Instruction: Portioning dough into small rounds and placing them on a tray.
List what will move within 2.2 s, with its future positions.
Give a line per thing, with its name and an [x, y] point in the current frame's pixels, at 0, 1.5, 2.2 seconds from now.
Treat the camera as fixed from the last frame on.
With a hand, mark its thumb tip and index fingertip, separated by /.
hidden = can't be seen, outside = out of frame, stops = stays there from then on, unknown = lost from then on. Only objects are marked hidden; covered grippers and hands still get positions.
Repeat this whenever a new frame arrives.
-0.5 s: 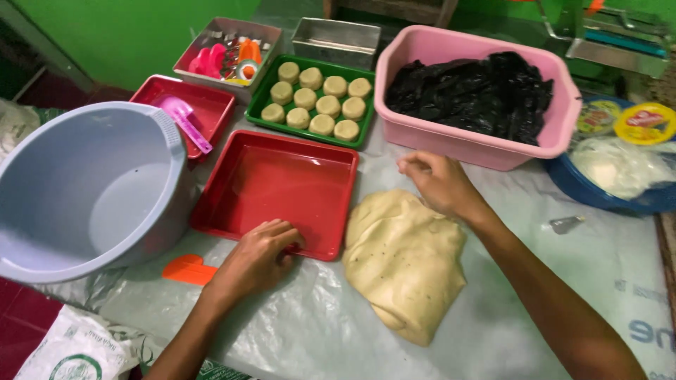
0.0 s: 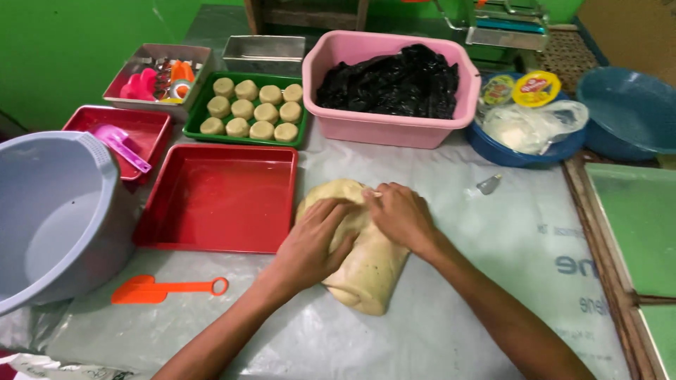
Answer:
left hand: [352, 237]/[358, 210] [394, 183]/[392, 177] [377, 177]/[392, 165]
right hand: [365, 194]/[375, 203] [405, 169]/[398, 193] [450, 138]/[435, 173]

